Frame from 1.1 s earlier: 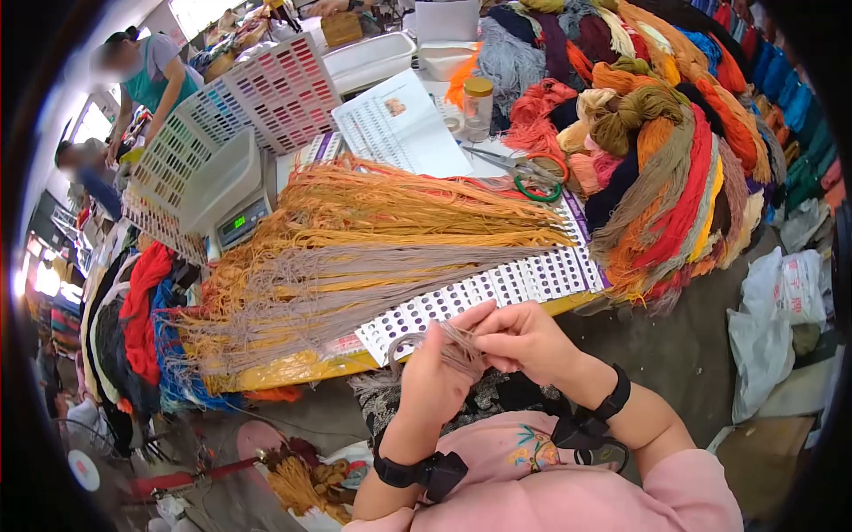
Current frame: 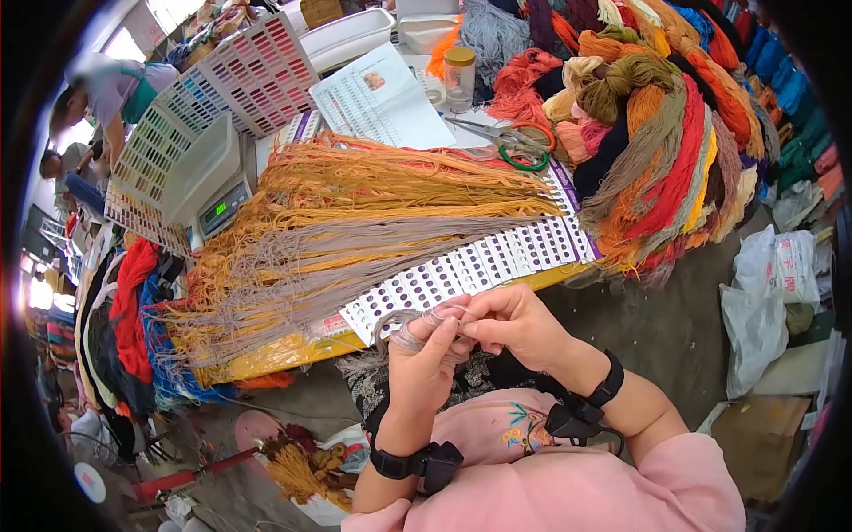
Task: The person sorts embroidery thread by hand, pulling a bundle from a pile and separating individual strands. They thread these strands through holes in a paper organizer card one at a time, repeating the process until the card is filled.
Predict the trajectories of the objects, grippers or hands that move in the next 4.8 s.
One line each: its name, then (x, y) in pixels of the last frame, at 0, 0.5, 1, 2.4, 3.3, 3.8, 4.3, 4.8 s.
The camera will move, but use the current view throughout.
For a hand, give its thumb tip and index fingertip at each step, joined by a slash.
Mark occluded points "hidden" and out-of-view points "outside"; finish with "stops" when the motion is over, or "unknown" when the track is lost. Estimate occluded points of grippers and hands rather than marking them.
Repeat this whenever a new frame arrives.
grey-mauve thread bundle: (423, 329) (559, 304) (471, 210) (538, 251) (356, 336) (298, 416) (316, 426) (333, 405)
left hand: (439, 317)/(460, 308) (238, 338)/(240, 347) (385, 220)/(391, 215) (554, 198)/(560, 196) (392, 345)/(411, 349) (244, 384)/(244, 392) (311, 418)/(354, 434) (323, 406)/(352, 404)
right hand: (469, 325)/(462, 328) (739, 245)/(737, 246) (702, 197)/(701, 192) (579, 219)/(577, 214) (496, 302)/(470, 238) (362, 418)/(370, 414) (337, 434)/(338, 435) (360, 441)/(352, 436)

